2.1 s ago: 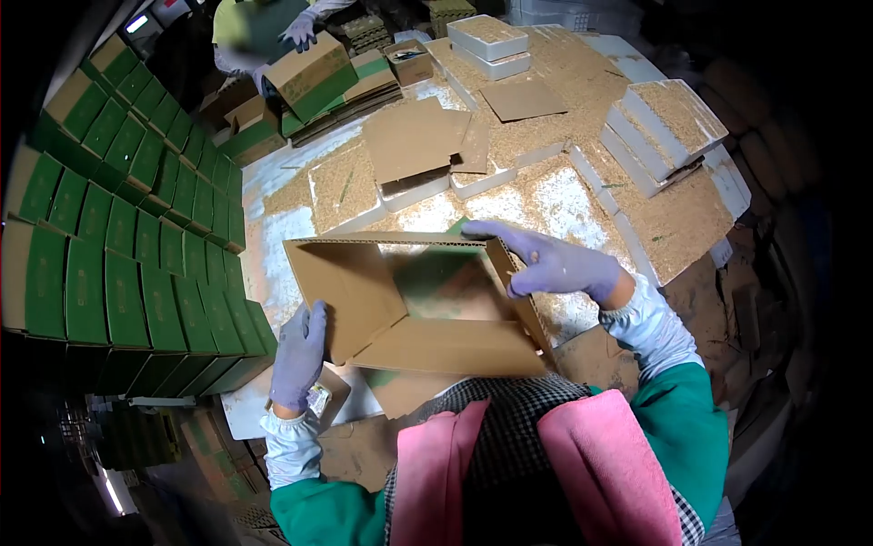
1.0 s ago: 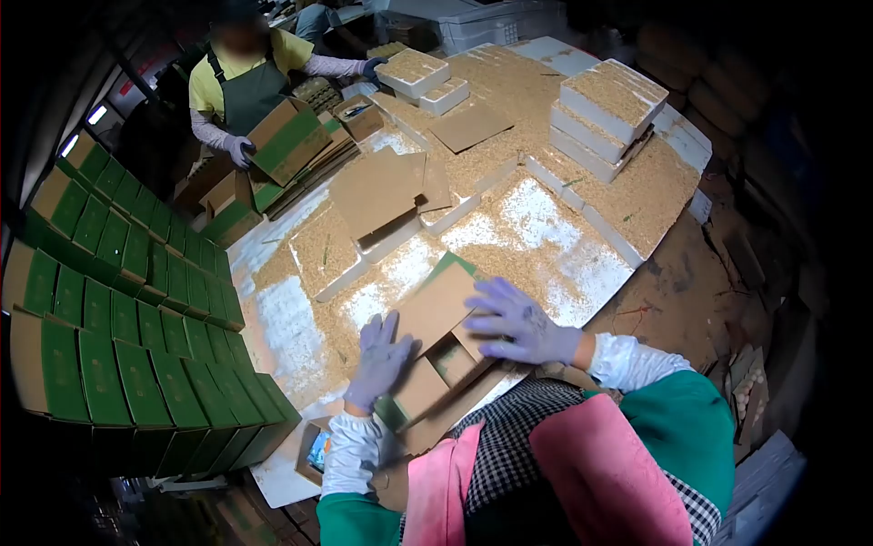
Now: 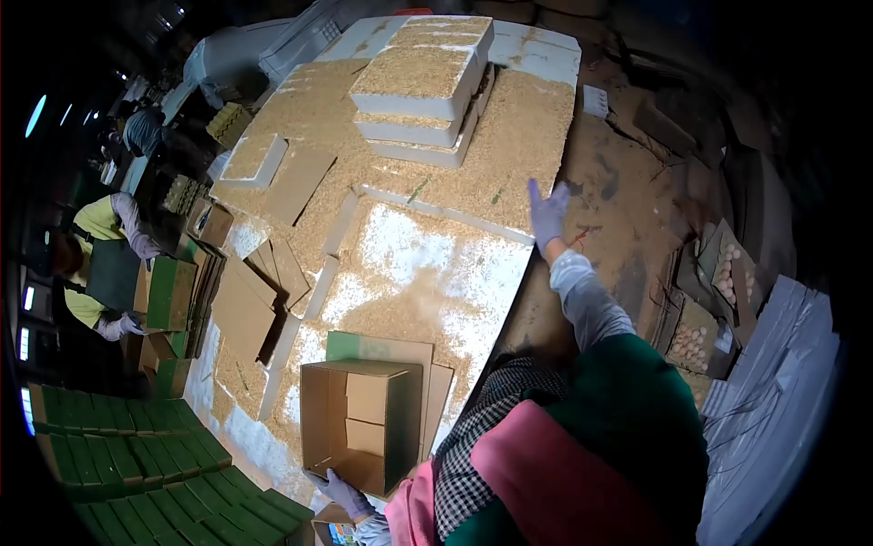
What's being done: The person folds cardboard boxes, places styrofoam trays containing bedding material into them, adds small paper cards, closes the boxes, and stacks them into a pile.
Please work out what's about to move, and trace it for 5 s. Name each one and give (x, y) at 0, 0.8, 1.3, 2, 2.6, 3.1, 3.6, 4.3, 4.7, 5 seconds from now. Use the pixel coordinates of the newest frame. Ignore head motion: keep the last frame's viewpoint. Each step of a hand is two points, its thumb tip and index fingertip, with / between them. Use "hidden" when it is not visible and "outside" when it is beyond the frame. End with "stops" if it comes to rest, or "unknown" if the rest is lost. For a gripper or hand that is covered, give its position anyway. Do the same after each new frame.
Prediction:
green and brown cardboard box: (360, 423) (356, 420) (375, 434) (359, 427) (360, 421) (360, 421) (352, 423) (355, 421) (265, 440) hidden
white foam tray of bedding: (498, 191) (368, 326) (346, 436) (368, 420) (368, 420) (368, 420) hidden hidden hidden hidden
brown cardboard sheet: hidden hidden (212, 378) (239, 311) (237, 328) (244, 435) (354, 431) (366, 420) (259, 449) hidden
left hand: (329, 470)/(303, 466) (321, 455)/(296, 452) (320, 468)/(298, 458) (322, 477)/(308, 475) (358, 523)/(347, 532) (313, 503)/(310, 498) (371, 454)/(360, 450) (362, 440)/(340, 447) (270, 538)/(252, 530) unknown
right hand: (516, 196)/(537, 188) (418, 292)/(406, 266) (331, 421)/(320, 377) (256, 293)/(262, 255) (265, 303)/(268, 295) (317, 417)/(288, 428) (398, 420)/(369, 419) (364, 393)/(328, 352) (272, 414)/(266, 402) unknown

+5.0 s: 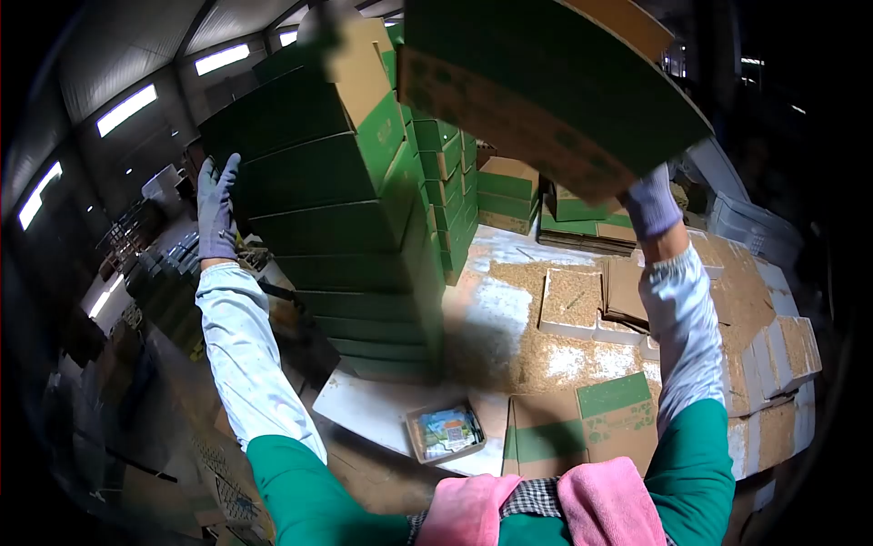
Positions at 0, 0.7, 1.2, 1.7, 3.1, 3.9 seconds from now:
green and brown cardboard box: (546, 89) (304, 63) hidden hidden (297, 77) (297, 77)
green and brown cardboard box: (584, 426) (584, 426) (584, 426) (584, 426) (583, 431) (642, 406)
tall stack of green boxes: (355, 246) (345, 232) (344, 240) (335, 248) (503, 247) (503, 247)
left hand: (234, 160)/(211, 159) (221, 154)/(244, 147) (190, 178)/(178, 151) (189, 178)/(177, 161) (536, 490)/(533, 448) (590, 406)/(586, 385)
right hand: (632, 125)/(611, 114) (356, 56)/(378, 48) (413, 349)/(420, 341) (400, 348)/(411, 350) (629, 475)/(657, 437) (722, 392)/(719, 366)

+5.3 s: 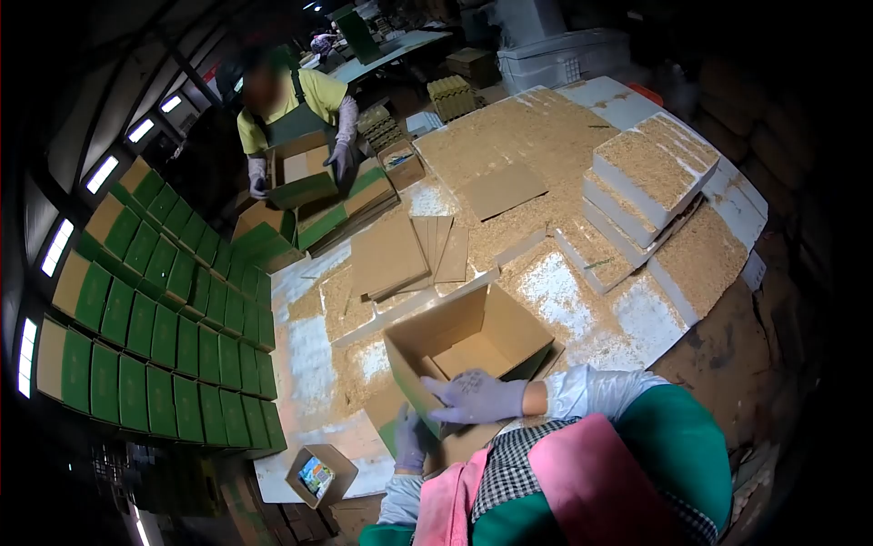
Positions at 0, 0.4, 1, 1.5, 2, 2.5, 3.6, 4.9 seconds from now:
green and brown cardboard box: (467, 355) (454, 390) (468, 376) (502, 381) (502, 363) (503, 365) (474, 365) (351, 360)
white foam tray of bedding: (644, 176) (647, 167) (627, 222) (477, 355) (502, 366) (502, 366) hidden hidden
brown cardboard sheet: (389, 255) (389, 255) (389, 255) (389, 255) (389, 255) (396, 247) (461, 380) (327, 381)
small cardboard box of cards: (321, 476) (321, 476) (321, 476) (321, 476) (321, 476) (321, 476) (321, 476) (376, 457)
left hand: (409, 412)/(399, 403) (407, 416)/(381, 402) (414, 390)/(391, 377) (409, 374)/(397, 359) (324, 445)/(320, 444) (318, 476)/(317, 482) (410, 402)/(385, 381) (413, 446)/(407, 449)
right hand: (436, 417)/(428, 387) (642, 191)/(680, 191) (652, 275)/(657, 252) (491, 351)/(507, 313) (494, 356)/(500, 340) (406, 259)/(423, 242) (496, 384)/(482, 366) (369, 358)/(374, 358)

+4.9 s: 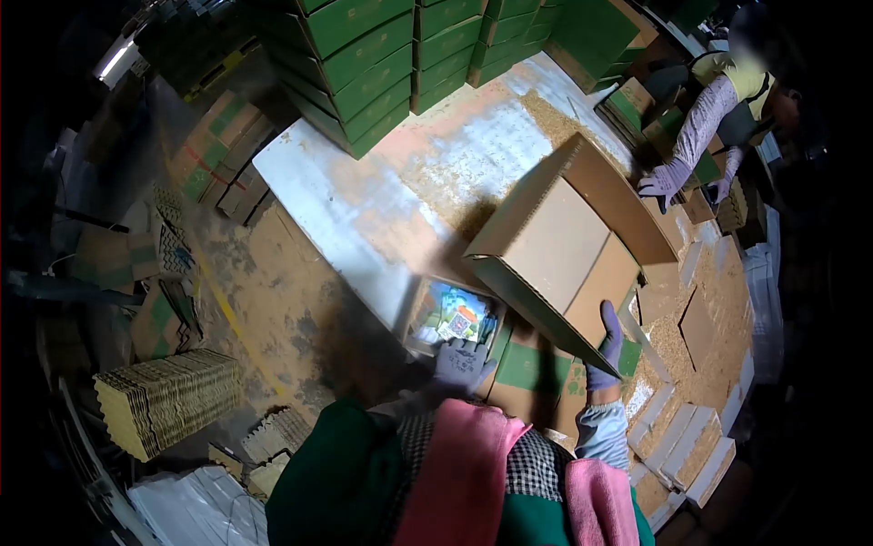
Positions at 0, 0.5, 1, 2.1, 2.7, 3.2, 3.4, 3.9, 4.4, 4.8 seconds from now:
green and brown cardboard box: (573, 253) (395, 200) stops
green and brown cardboard box: (546, 375) (546, 375) (540, 372) (580, 402) (587, 411) (584, 370) (575, 392) (584, 393) (594, 394) (590, 416)
white foam tray of bedding: (690, 442) (690, 442) (690, 442) (690, 442) (690, 442) (690, 442) (690, 442) (678, 437) (663, 431) (616, 409)
brown cardboard sheet: (557, 246) (388, 202) (396, 201) stops
left hand: (491, 362)/(479, 353) (474, 388)/(469, 378) (498, 423)/(510, 383) (606, 425)/(650, 416) (610, 441)/(624, 421) (545, 339)/(545, 335) (568, 374)/(572, 340) unknown
right hand: (609, 304)/(593, 293) (463, 230)/(481, 215) (575, 448)/(613, 432) (629, 429)/(662, 422) (642, 442)/(649, 429) (598, 437)/(615, 416) (584, 450)/(589, 430) (659, 451)/(666, 443) (668, 478)/(664, 462) (658, 441)/(669, 415)

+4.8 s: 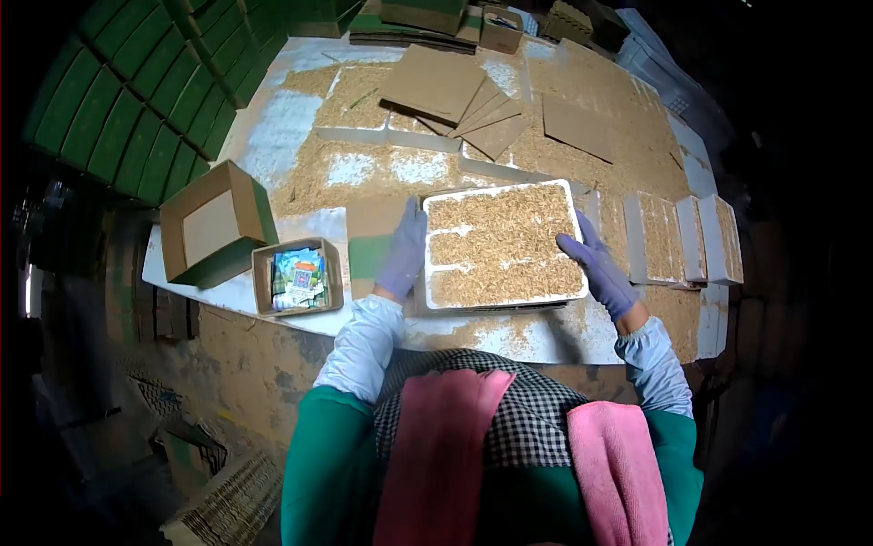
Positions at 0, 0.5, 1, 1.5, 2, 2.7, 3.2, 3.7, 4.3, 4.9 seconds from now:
green and brown cardboard box: (216, 225) (216, 225) (216, 225) (216, 225) (216, 225) (216, 225) (209, 228) (236, 256) (230, 240) (230, 240)
green and brown cardboard box: (494, 273) (489, 262) (487, 265) (487, 265) (487, 262) (479, 265) (323, 140) (199, 215) stops
green and brown cardboard box: (375, 248) (375, 248) (375, 248) (375, 248) (375, 248) (375, 248) (375, 248) (375, 248) (375, 248) (445, 254)
white foam tray of bedding: (502, 246) (480, 267) (481, 267) (481, 267) hidden hidden hidden hidden hidden hidden
brown cardboard sheet: (578, 128) (578, 128) (574, 137) (581, 137) (471, 252) (479, 271) hidden hidden hidden hidden
small colorful paper card: hidden (299, 267) (295, 275) (410, 224) hidden hidden hidden hidden hidden hidden
left hand: (424, 218)/(416, 200) (311, 283)/(291, 275) (276, 282)/(270, 282) (389, 229)/(386, 229) (470, 263)/(472, 244) (449, 273)/(409, 252) (157, 253)/(162, 252) (195, 270)/(185, 264) (420, 356)/(405, 288) (403, 322)/(368, 281)
right hand: (562, 238)/(570, 209) (515, 290)/(548, 241) (555, 147)/(576, 129) (569, 147)/(571, 135) (459, 307)/(457, 291) (517, 273)/(537, 248) (380, 175)/(376, 159) (222, 197)/(231, 187) (534, 320)/(546, 281) (511, 313)/(527, 278)

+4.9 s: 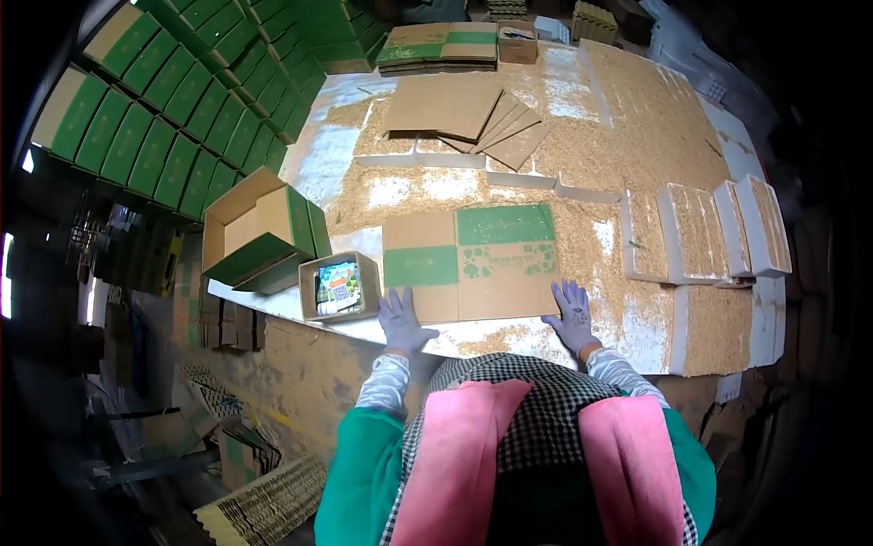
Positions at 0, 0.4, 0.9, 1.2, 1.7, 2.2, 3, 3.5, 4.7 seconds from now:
green and brown cardboard box: (471, 263) (520, 243) (537, 264) (547, 274) (525, 255) (480, 263) (477, 265) (481, 279) (478, 256)
white foam tray of bedding: (694, 232) (694, 232) (694, 232) (694, 232) (694, 232) (694, 232) (575, 232) (502, 248) (469, 257)
left hand: (435, 329)/(403, 291) (407, 294)/(390, 284) (515, 290)/(516, 236) (493, 289)/(501, 267) (441, 252)/(431, 216) (414, 258)/(409, 235) (422, 244)/(417, 230) (431, 229)/(427, 219) (339, 290)/(332, 295)
right hand: (542, 321)/(557, 285) (585, 286)/(594, 247) (541, 234)/(592, 194) (621, 260)/(639, 244) (549, 285)/(551, 263) (558, 259)/(566, 235) (627, 269)/(642, 237) (543, 257)/(554, 214) (499, 173)/(505, 168)

